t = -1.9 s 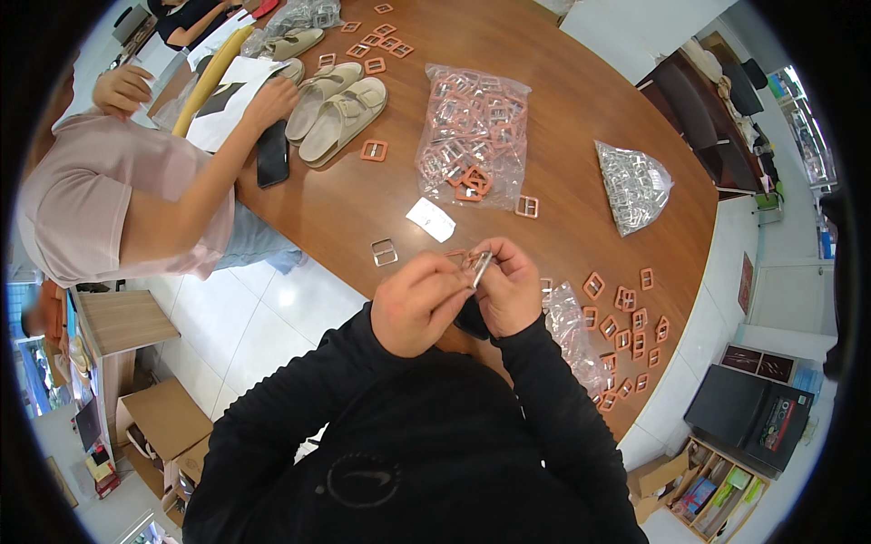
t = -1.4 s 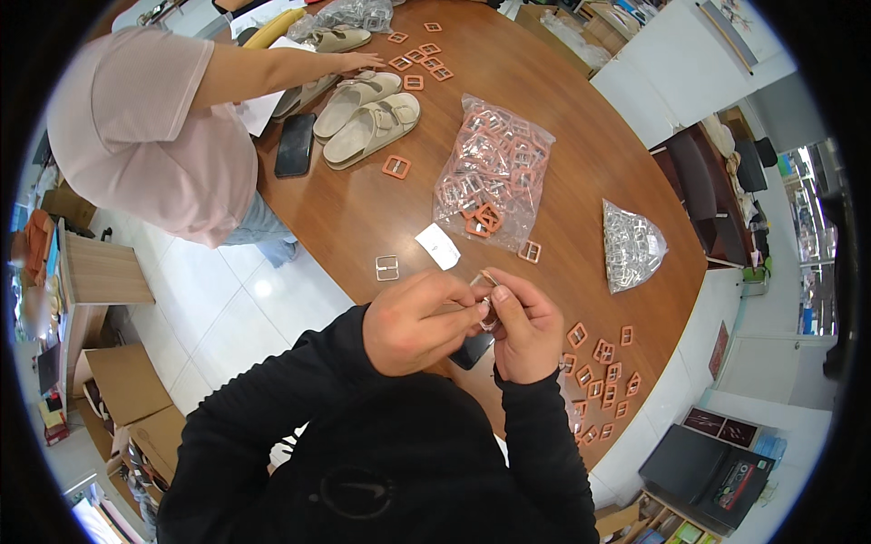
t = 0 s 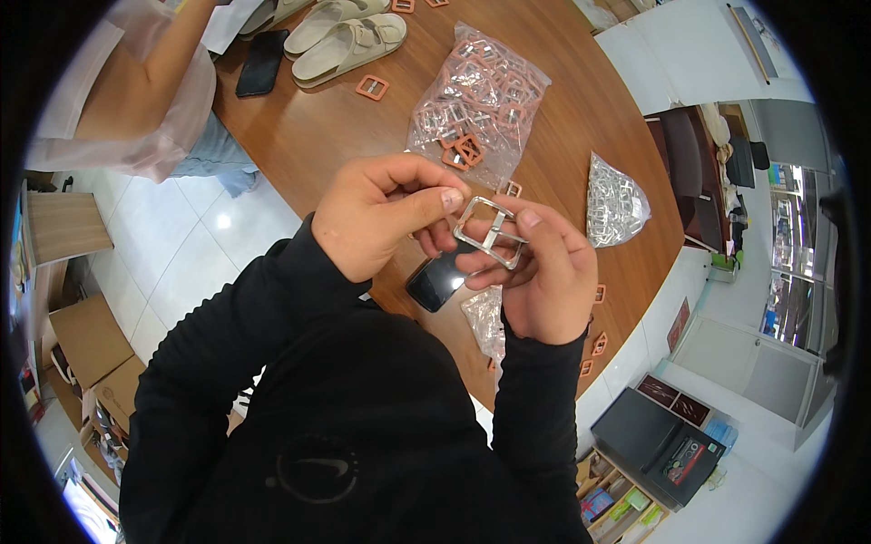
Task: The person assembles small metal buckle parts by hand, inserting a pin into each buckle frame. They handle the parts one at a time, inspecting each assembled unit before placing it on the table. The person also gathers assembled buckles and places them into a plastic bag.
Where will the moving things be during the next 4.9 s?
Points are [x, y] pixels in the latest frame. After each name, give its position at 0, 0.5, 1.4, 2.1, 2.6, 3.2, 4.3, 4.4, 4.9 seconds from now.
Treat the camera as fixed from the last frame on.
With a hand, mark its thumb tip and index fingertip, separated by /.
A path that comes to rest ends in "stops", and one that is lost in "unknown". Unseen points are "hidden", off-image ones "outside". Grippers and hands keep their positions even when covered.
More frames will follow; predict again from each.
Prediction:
silver metal buckle: [493, 231] [538, 209] [537, 201] [537, 212] [530, 210] [483, 227] [479, 242] [479, 242] [469, 237]
left hand: [451, 199]/[462, 197] [468, 211]/[476, 196] [484, 201]/[490, 193] [479, 218]/[482, 207] [478, 217]/[482, 204] [420, 208]/[418, 208] [484, 230]/[486, 229] stops
right hand: [531, 216]/[495, 201] [579, 217]/[527, 199] [561, 239]/[544, 217] [565, 242]/[536, 227] [561, 238]/[522, 225] [506, 241]/[481, 240] [495, 249]/[472, 252] [494, 250]/[472, 252] [483, 249]/[470, 250]

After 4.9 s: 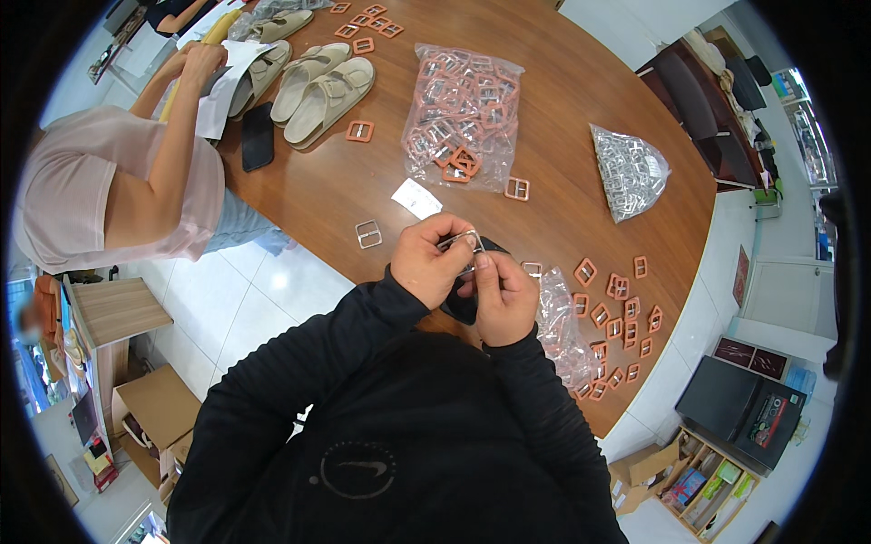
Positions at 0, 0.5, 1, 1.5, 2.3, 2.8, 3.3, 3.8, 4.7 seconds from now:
silver metal buckle: [465, 250] [470, 252] [461, 256] [461, 246] [457, 219] [486, 245] [478, 247] [484, 252] [478, 245]
left hand: [471, 241]/[474, 239] [465, 244]/[468, 242] [467, 243]/[468, 242] [463, 232]/[462, 234] [452, 201]/[460, 198] [466, 222]/[468, 228] [475, 231]/[475, 226] [475, 237]/[478, 229] [473, 238]/[476, 230]
right hand: [480, 258]/[471, 262] [477, 259]/[473, 261] [478, 251]/[465, 263] [472, 239]/[473, 251] [477, 209]/[463, 223] [498, 210]/[499, 242] [497, 218]/[501, 248] [502, 234]/[501, 259] [494, 238]/[495, 262]

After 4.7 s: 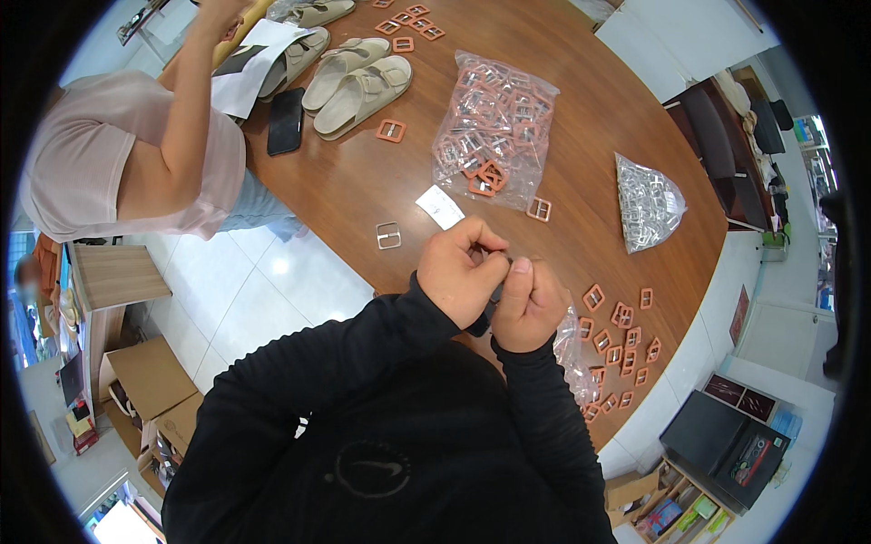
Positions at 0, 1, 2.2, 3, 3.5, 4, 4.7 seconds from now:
silver metal buckle: [504, 264] [510, 272] [523, 268] [532, 255] [523, 247] [512, 251] [508, 235]
left hand: [498, 256]/[502, 248] [503, 253]/[503, 247] [503, 242]/[513, 243] [501, 261]/[512, 254] [502, 260]/[507, 248] [490, 261]/[494, 253] [482, 236]/[486, 230]
right hand: [521, 259]/[518, 283] [532, 254]/[525, 281] [550, 238]/[535, 270] [533, 265]/[521, 262] [526, 258]/[515, 263] [512, 250]/[501, 262] [528, 253]/[509, 246]

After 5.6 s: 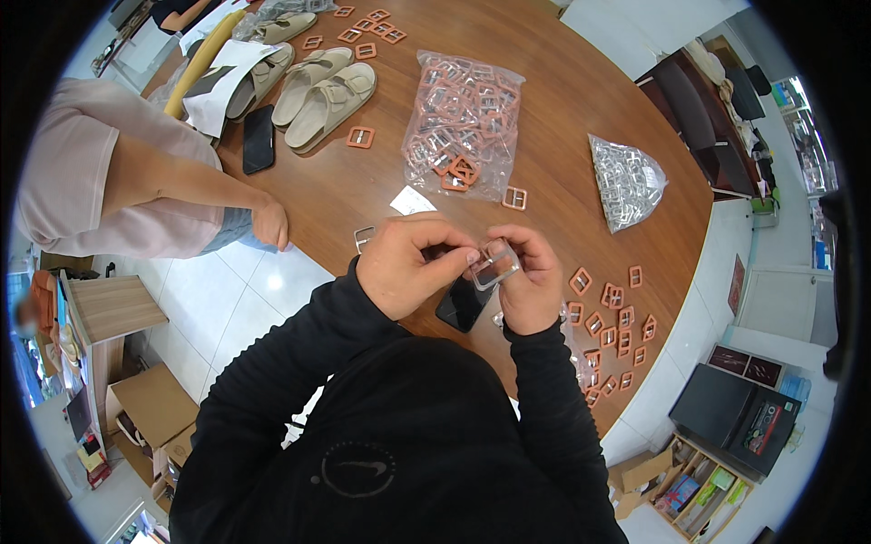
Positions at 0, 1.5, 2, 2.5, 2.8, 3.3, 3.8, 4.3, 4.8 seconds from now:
silver metal buckle: [494, 264] [478, 170] hidden hidden hidden hidden hidden hidden hidden
empty orange buckle frame: hidden [439, 253] [439, 253] [439, 253] [439, 253] [436, 254] [462, 198] [463, 184] hidden
orange and silver buckle: [514, 197] [514, 197] [520, 194] [479, 214] [475, 190] hidden hidden hidden hidden
left hand: [465, 259]/[468, 252] [428, 264]/[418, 269] [420, 166]/[411, 162] [395, 158]/[388, 164] [364, 221]/[353, 214] [368, 252]/[361, 228] [371, 238]/[367, 216] [405, 173]/[393, 160] [387, 156]/[387, 161]
right hand: [495, 247]/[489, 233] [480, 187]/[475, 186] [511, 216]/[527, 194] [479, 223]/[477, 232] [482, 190]/[477, 188] [444, 246]/[449, 245] [473, 188]/[478, 192] [477, 185]/[475, 190] [466, 173]/[465, 172]

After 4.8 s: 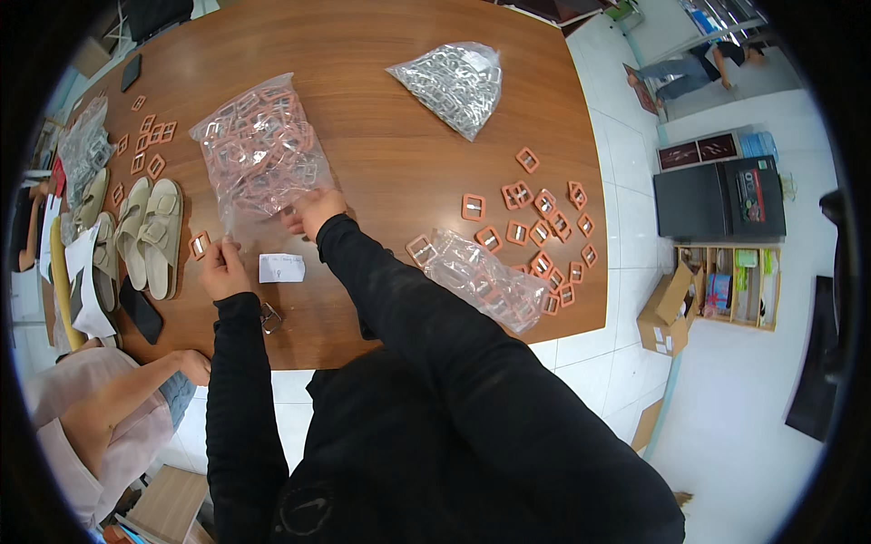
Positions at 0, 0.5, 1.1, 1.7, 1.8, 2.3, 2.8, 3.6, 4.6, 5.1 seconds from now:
empty clear plastic bag: [485, 280] [484, 290] [483, 303] [403, 363] [395, 366] [423, 330] [419, 321] [406, 332] [404, 324] [402, 319]
orange and silver buckle: [422, 250] [422, 250] [422, 250] [419, 248] [408, 246] [490, 262] [461, 289] [412, 247] stops
left hand: [229, 242]/[234, 245] [364, 331]/[365, 309] [434, 357]/[434, 294] [430, 386]/[369, 360] [423, 389]/[362, 365] [431, 360]/[382, 319] [423, 350]/[385, 306] [413, 363]/[380, 321] [418, 356]/[388, 312] [423, 354]/[390, 310]
right hand: [300, 200]/[300, 197] [556, 273]/[551, 269] [507, 318]/[507, 318] [419, 272]/[415, 255] [408, 263]/[403, 246] [508, 261]/[490, 254] [471, 278]/[460, 273] [523, 274]/[536, 252] [547, 276]/[562, 257] [549, 297]/[557, 284]

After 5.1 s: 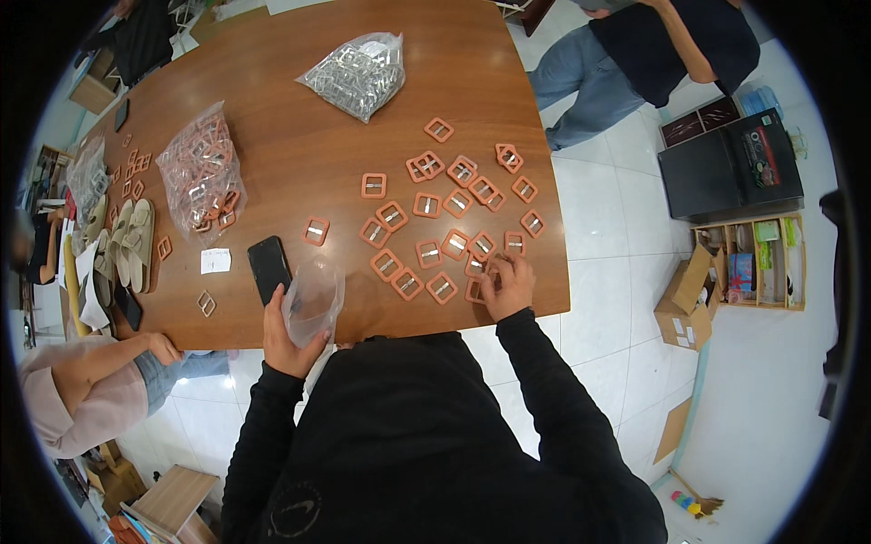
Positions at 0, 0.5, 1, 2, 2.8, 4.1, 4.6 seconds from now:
plastic bag of orange buckles: [203, 171] [203, 171] [203, 171] [203, 171] [195, 160] [191, 174] [184, 183]
empty clear plastic bag: [313, 302] [317, 307] [310, 325] [296, 331] [229, 294] stops
orange and silver buckle: hidden hidden hidden hidden hidden [210, 215] [313, 249]
left hand: [322, 334]/[280, 288] [327, 332]/[285, 285] [331, 347]/[280, 310] [360, 327]/[329, 278] [228, 163]/[226, 158] [213, 199]/[215, 203] [310, 265]/[299, 258]
right hand: [487, 277]/[493, 261] [478, 231]/[481, 220] [444, 202]/[450, 187] [414, 214]/[413, 206] [449, 318]/[449, 315] [416, 301]/[416, 299] [369, 254]/[361, 257]

